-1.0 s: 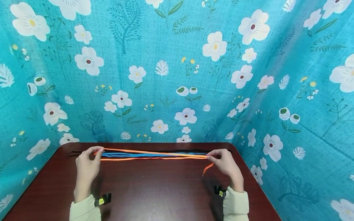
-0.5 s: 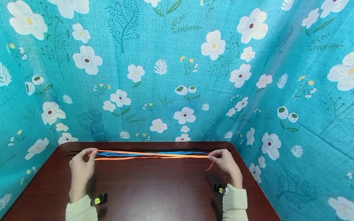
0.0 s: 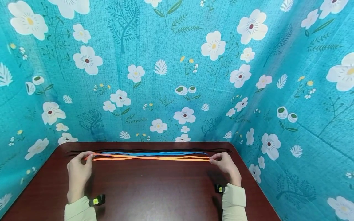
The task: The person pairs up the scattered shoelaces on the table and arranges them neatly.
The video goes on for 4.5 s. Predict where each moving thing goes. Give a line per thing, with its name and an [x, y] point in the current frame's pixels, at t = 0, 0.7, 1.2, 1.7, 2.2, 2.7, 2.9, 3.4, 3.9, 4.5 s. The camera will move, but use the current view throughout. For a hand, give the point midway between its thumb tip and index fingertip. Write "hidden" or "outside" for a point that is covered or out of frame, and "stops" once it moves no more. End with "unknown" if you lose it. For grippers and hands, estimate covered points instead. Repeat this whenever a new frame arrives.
orange shoelace: [153, 158] [153, 161] [153, 164] [152, 166] [154, 171] [152, 166] [151, 164] [150, 162] stops
left hand: [94, 153] [93, 157] [89, 161] [89, 163] [94, 168] [92, 168] [92, 166] [91, 163] unknown
right hand: [214, 161] [219, 165] [219, 168] [220, 170] [218, 169] [215, 165] [215, 163] [213, 161] stops

